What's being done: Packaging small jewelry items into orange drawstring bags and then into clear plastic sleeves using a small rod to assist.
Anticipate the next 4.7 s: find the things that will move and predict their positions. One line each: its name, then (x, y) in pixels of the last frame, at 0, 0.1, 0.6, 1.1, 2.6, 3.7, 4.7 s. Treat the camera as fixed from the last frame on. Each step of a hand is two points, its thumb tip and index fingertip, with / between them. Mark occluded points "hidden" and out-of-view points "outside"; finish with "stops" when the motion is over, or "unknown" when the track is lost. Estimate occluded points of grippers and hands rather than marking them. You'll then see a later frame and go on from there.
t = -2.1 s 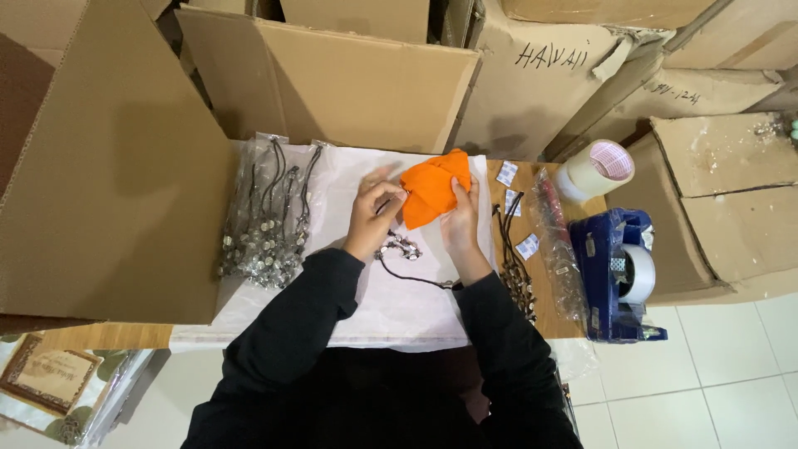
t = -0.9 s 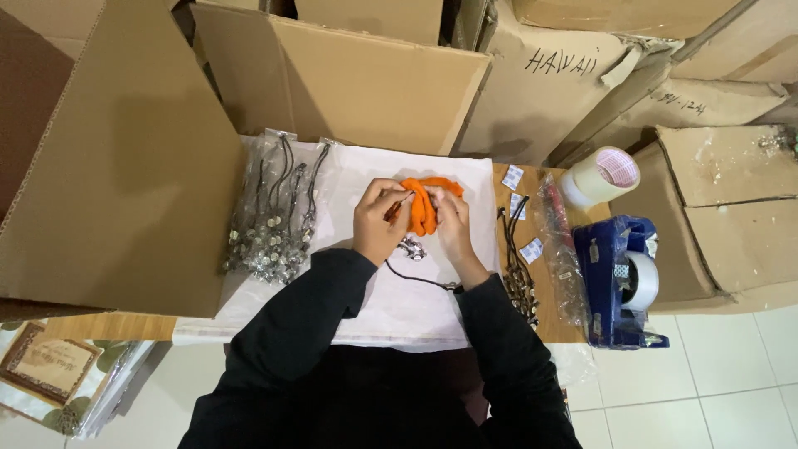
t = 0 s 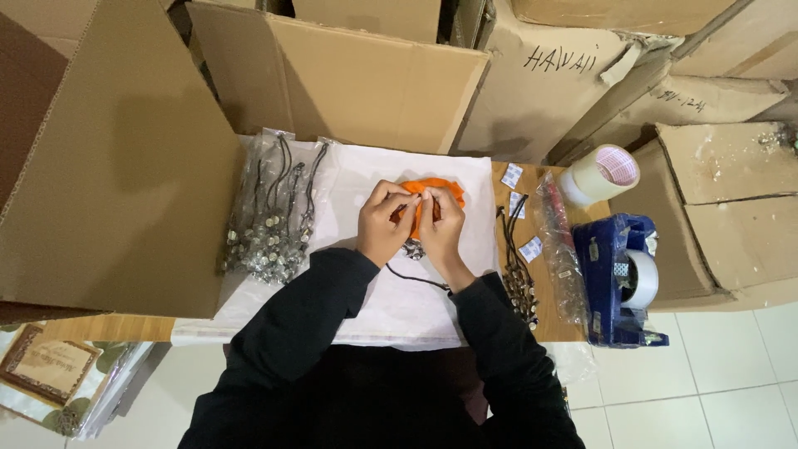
right hand: (428, 190)/(421, 193) (447, 187)/(438, 188) (424, 191)/(416, 185) (429, 190)/(431, 184) (429, 197)/(439, 206) stops

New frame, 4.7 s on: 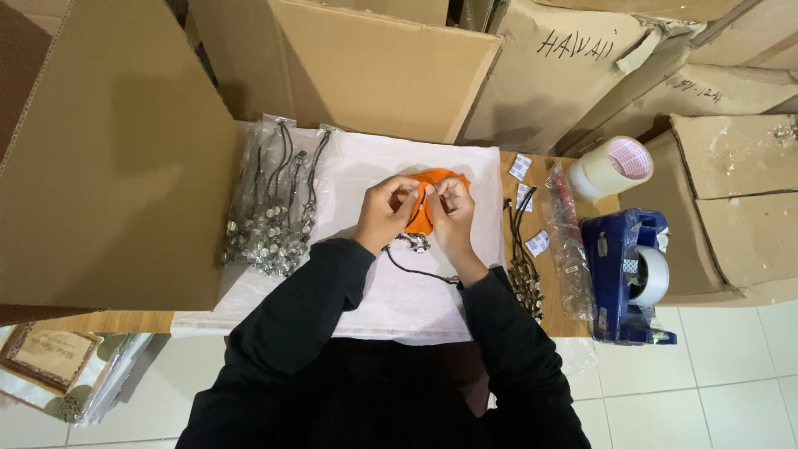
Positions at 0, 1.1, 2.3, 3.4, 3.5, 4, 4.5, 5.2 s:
orange cloth: (423, 201) (438, 196) (428, 209) (417, 216) (418, 217) (416, 219) (425, 209) (416, 221)
left hand: (417, 193)/(421, 184) (405, 186)/(408, 170) (424, 198)/(427, 188) (419, 191)/(417, 186) (419, 191)/(418, 188) (416, 186)/(417, 185) (410, 179)/(411, 176) (412, 189)/(418, 182)
right hand: (431, 187)/(442, 196) (476, 173)/(479, 178) (436, 187)/(448, 185) (426, 187)/(426, 184) (430, 186)/(429, 183) (421, 191)/(426, 186) (458, 179)/(459, 179) (419, 193)/(426, 191)

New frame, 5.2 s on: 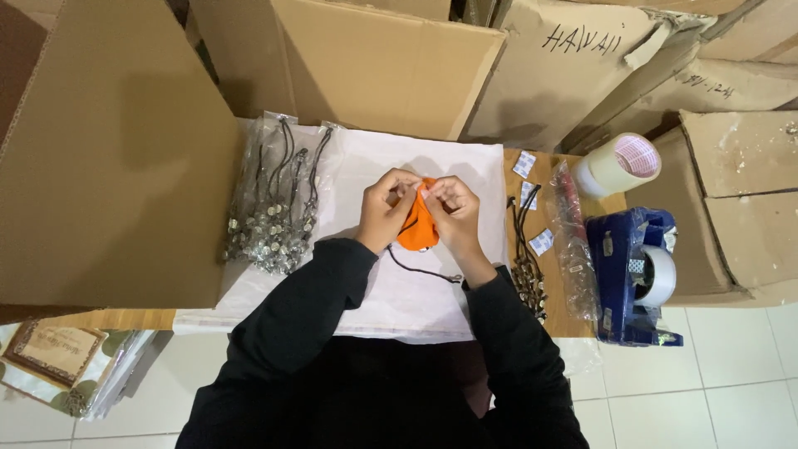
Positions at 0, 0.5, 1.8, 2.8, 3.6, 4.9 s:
beaded black cord necklace: (415, 249) (415, 249) (410, 248) (399, 248) (392, 246) (391, 241)
left hand: (415, 187)/(421, 180) (419, 184)/(422, 182) (414, 182)/(417, 181) (402, 173)/(403, 174) (382, 163)/(384, 161) (372, 155)/(373, 151)
right hand: (422, 191)/(428, 189) (452, 181)/(456, 190) (423, 188)/(429, 185) (415, 195)/(420, 186) (428, 190)/(423, 189) (409, 199)/(416, 200)

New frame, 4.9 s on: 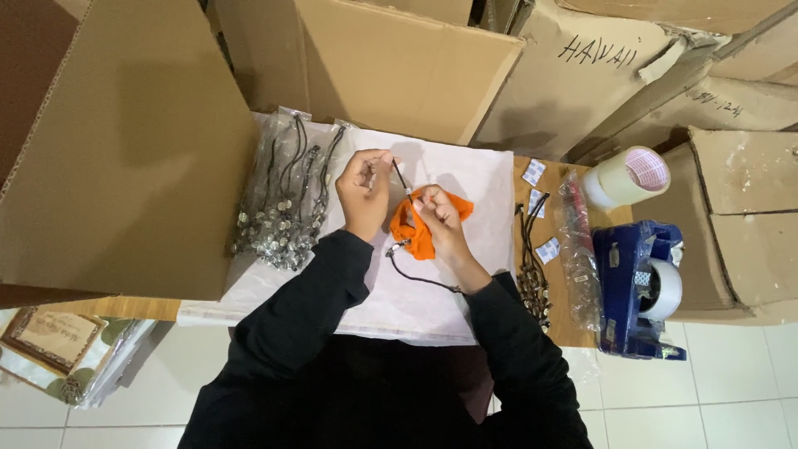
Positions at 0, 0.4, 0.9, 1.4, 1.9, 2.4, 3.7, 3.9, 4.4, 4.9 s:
beaded black cord necklace: (401, 243) (410, 248) (411, 258) (418, 248) (422, 247) (415, 245) (402, 228) (394, 238) (402, 229) (405, 232)
left hand: (388, 156)/(390, 152) (357, 143)/(357, 139) (331, 134)/(329, 131) (408, 166)/(415, 167) (427, 183)/(422, 195) (425, 181)/(416, 191) (422, 180)/(422, 187) (419, 181)/(420, 185) (424, 181)/(426, 182) (417, 178)/(422, 179)
right hand: (421, 202)/(428, 203) (417, 208)/(427, 211) (403, 224)/(397, 216) (431, 198)/(432, 198) (449, 188)/(441, 195) (438, 190)/(424, 194) (444, 193)/(443, 188) (428, 202)/(432, 193) stops

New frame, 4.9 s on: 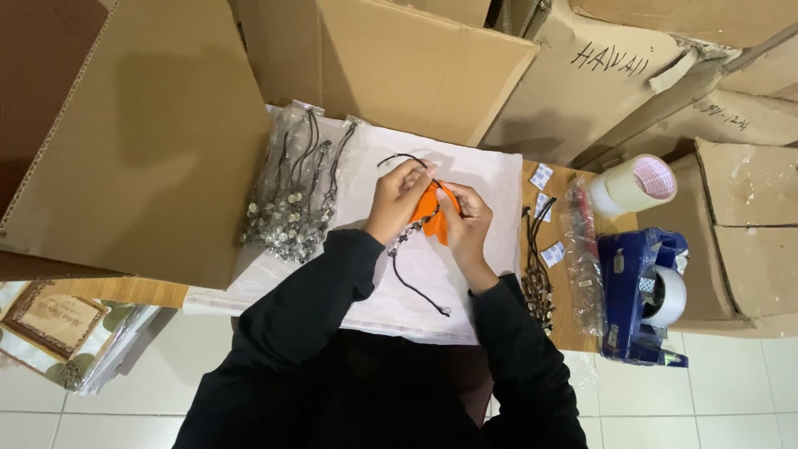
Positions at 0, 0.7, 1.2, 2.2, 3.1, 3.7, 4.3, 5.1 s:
beaded black cord necklace: (415, 226) (408, 231) (411, 231) (407, 233) (406, 242) (406, 241) (418, 231) (412, 232)
left hand: (429, 173)/(434, 174) (432, 188)/(442, 181) (438, 188)/(439, 182) (436, 187)/(441, 178) (433, 184)/(444, 192) (446, 189)/(447, 183) (440, 184)/(443, 181) (436, 179)/(442, 182)
right hand: (438, 192)/(441, 185) (451, 187)/(450, 180) (448, 191)/(448, 182) (451, 189)/(446, 192) (446, 193)/(444, 192) (457, 187)/(454, 185) (463, 185)/(459, 179) (456, 184)/(450, 184)

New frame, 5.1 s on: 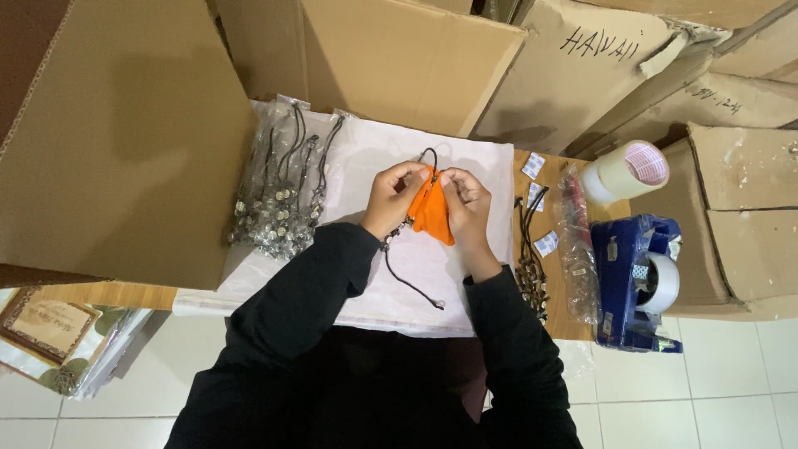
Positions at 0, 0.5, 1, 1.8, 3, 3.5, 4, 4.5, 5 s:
beaded black cord necklace: (403, 226) (402, 226) (409, 223) (409, 220) (405, 216) (410, 211) (410, 212) (411, 211) (407, 222)
left hand: (426, 172)/(432, 175) (426, 176)/(430, 168) (437, 185)/(435, 170) (434, 174)/(433, 164) (431, 174)/(429, 167) (425, 168)/(428, 164) stops
right hand: (446, 176)/(440, 177) (437, 180)/(437, 176) (450, 175)/(446, 173) (457, 171)/(454, 171) (434, 178)/(441, 165) (441, 173)/(434, 164) (432, 175)/(433, 167) (448, 171)/(444, 165) (428, 178)/(434, 207)

